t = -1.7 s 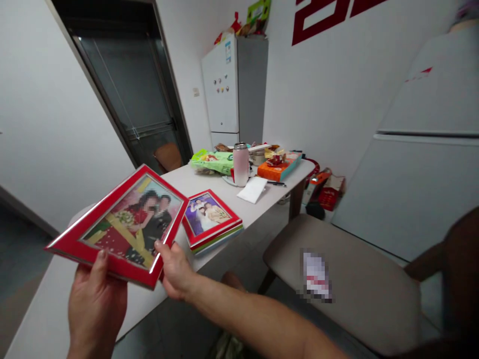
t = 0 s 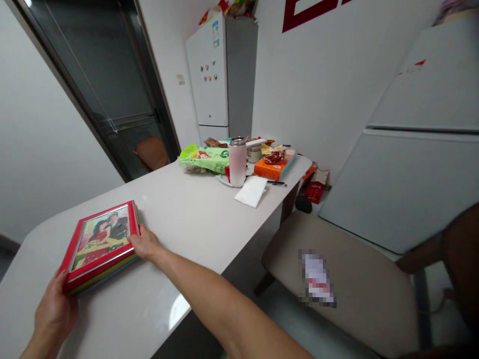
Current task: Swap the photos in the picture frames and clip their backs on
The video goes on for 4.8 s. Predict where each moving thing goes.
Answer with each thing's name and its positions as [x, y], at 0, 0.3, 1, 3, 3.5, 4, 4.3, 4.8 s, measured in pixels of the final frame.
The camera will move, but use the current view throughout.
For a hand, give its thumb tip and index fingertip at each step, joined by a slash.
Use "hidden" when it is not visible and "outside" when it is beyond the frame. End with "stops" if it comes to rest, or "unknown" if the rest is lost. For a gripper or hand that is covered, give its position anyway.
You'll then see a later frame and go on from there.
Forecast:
red picture frame: [103, 240] [99, 248] [0, 340] [112, 351] [120, 324] [127, 321] [123, 324] [123, 322]
red picture frame: [105, 267] [109, 272] [102, 241] stops
lime green picture frame: [107, 274] [107, 280] [84, 286] stops
right hand: [128, 237]/[134, 228] [127, 239]/[127, 235] outside/[22, 206] [146, 323]/[132, 307] [157, 292]/[146, 282] [156, 283]/[144, 274] [148, 281]/[142, 283] [93, 330]/[97, 332]

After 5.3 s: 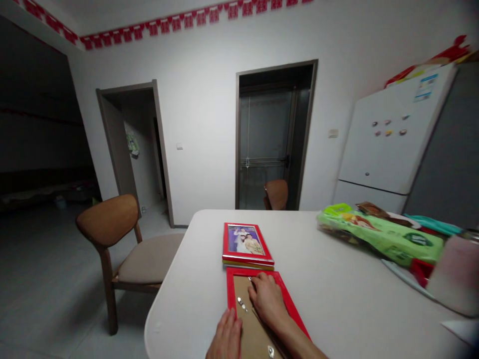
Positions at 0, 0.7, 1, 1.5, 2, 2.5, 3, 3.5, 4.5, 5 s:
red picture frame: [258, 317] [265, 320] [263, 321] [285, 314] [264, 321] [284, 330] [279, 330] [276, 333] [324, 322] [324, 322]
photo of couple in red dress and dark suit: hidden hidden hidden hidden [263, 319] [264, 319] [228, 307] [227, 317] [250, 303] [266, 320]
brown frame backing board: [253, 321] [278, 324] [276, 329] [255, 328] [199, 320] [202, 327] stops
left hand: [246, 353]/[242, 319] [249, 358]/[241, 320] [241, 350]/[241, 320] [226, 300]/[227, 294] [181, 306]/[176, 293] outside/[266, 308] [222, 310]/[214, 286] [208, 325]/[198, 302] [230, 305]/[229, 290] [245, 331]/[245, 307]
right hand: [253, 284]/[252, 285] outside [270, 343]/[259, 318] [256, 320]/[246, 302] [299, 320]/[290, 297] [294, 309]/[294, 281] [305, 316]/[294, 293] [294, 318]/[288, 300] [272, 292]/[253, 286] [291, 292]/[265, 295]

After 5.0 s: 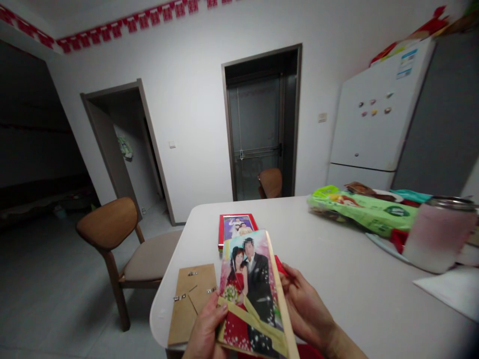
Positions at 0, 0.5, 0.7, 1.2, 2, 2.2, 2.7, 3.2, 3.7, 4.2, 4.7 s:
red picture frame: [280, 274] [280, 274] [280, 274] [265, 304] [265, 299] [265, 299] [265, 299] [263, 299] [261, 298] stops
photo of couple in red dress and dark suit: [253, 294] [270, 298] [275, 296] [269, 299] [267, 299] [267, 299] hidden hidden hidden hidden hidden
brown frame backing board: [192, 302] [192, 302] [192, 302] [192, 302] [195, 303] [193, 303] [261, 298] [264, 296] [262, 294] [260, 289] [257, 290]
left hand: [233, 304]/[234, 285] [254, 321]/[252, 309] [242, 310]/[241, 296] outside/[260, 313] [187, 350]/[185, 310] [183, 343]/[185, 316] [259, 344]/[253, 311] [266, 355]/[256, 316] outside/[262, 333] outside/[258, 323] outside/[257, 317]
right hand: [272, 268]/[251, 273] [275, 267]/[267, 261] [276, 269]/[274, 264] [270, 274]/[267, 271] [218, 319]/[218, 299] [202, 335]/[199, 304] [289, 327]/[272, 305] [284, 315]/[274, 300] [282, 294]/[277, 290] [272, 344]/[260, 332] [248, 299]/[240, 294]

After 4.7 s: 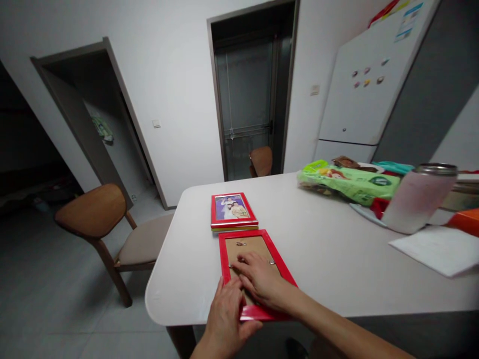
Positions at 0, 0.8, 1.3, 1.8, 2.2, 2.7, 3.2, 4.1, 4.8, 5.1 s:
red picture frame: [253, 271] [252, 274] [254, 274] [273, 252] [317, 243] [328, 241] [326, 246] stops
red picture frame: [232, 208] [232, 208] [232, 208] [232, 208] [232, 208] [232, 208] [231, 208] [250, 280] stops
photo of couple in red dress and dark suit: hidden hidden hidden hidden [316, 240] [328, 239] [326, 244] stops
brown frame backing board: [251, 267] [250, 274] [255, 275] hidden hidden hidden hidden [245, 287] [241, 278] [240, 281]
left hand: [261, 326]/[250, 290] [259, 330]/[248, 286] [258, 327]/[248, 292] [283, 300]/[263, 275] [311, 268]/[288, 238] [317, 270]/[310, 247] [228, 228]/[226, 231] [276, 329]/[285, 315] [237, 295]/[235, 270] [219, 285]/[215, 260]
right hand: [242, 275]/[233, 271] [240, 242]/[241, 246] [250, 231]/[250, 236] [279, 262]/[261, 258] [331, 232]/[318, 224] [341, 230]/[335, 229] [237, 227]/[233, 219] [271, 266]/[266, 245] [265, 267]/[257, 261] [259, 261]/[253, 260]

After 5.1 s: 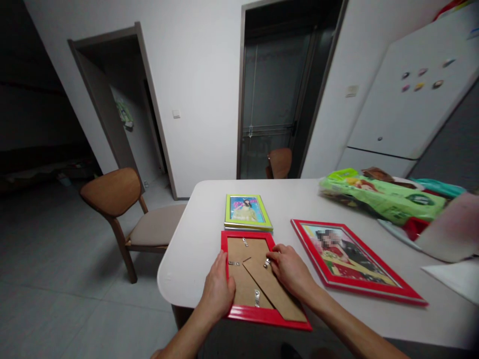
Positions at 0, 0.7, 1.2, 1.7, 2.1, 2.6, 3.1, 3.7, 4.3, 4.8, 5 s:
red picture frame: [258, 276] [257, 276] [259, 276] [259, 276] [265, 290] [260, 277] [270, 274] [271, 277] [271, 282] stops
brown frame backing board: [257, 274] [251, 277] [253, 275] [257, 277] [248, 272] [194, 268] [188, 279] stops
purple wedding photo with paper liner: hidden hidden hidden hidden hidden [258, 272] [263, 265] [224, 264] [228, 267] [250, 264] [261, 262]
left hand: [229, 276]/[227, 251] [228, 276]/[228, 251] [228, 277]/[228, 252] [229, 276]/[227, 252] [224, 253]/[227, 257] [180, 255]/[176, 264] [258, 286]/[244, 249] [199, 275]/[197, 259] [216, 296]/[218, 268] unknown
right hand: [272, 260]/[265, 258] [246, 243]/[245, 245] [262, 292]/[247, 283] [257, 279]/[250, 260] [252, 267]/[245, 252] [281, 266]/[278, 252] [282, 257]/[287, 235] [291, 261]/[290, 248] [249, 259]/[247, 248] [247, 245]/[242, 236] [274, 253]/[266, 238]

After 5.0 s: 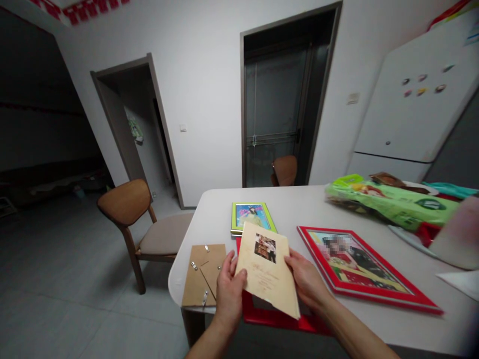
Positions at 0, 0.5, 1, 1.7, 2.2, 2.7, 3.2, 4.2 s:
red picture frame: [275, 289] [277, 283] [272, 281] [276, 282] [270, 276] [266, 276] [268, 278] [264, 275]
brown frame backing board: [204, 275] [204, 275] [204, 275] [225, 270] [268, 273] [265, 272] [267, 275] [262, 272]
purple wedding photo with paper liner: [267, 267] [275, 273] [270, 277] [274, 272] hidden hidden hidden hidden
left hand: [244, 268]/[237, 251] [266, 318]/[257, 280] [257, 328]/[247, 281] [220, 310]/[217, 274] [270, 312]/[263, 285] [263, 309]/[262, 290] [275, 338]/[260, 293] [271, 335]/[257, 304]
right hand: [279, 258]/[271, 244] [286, 258]/[276, 252] [279, 261]/[283, 256] [243, 290]/[235, 265] [292, 293]/[280, 275] [285, 297]/[276, 280] [286, 273]/[280, 269] [272, 305]/[258, 291]

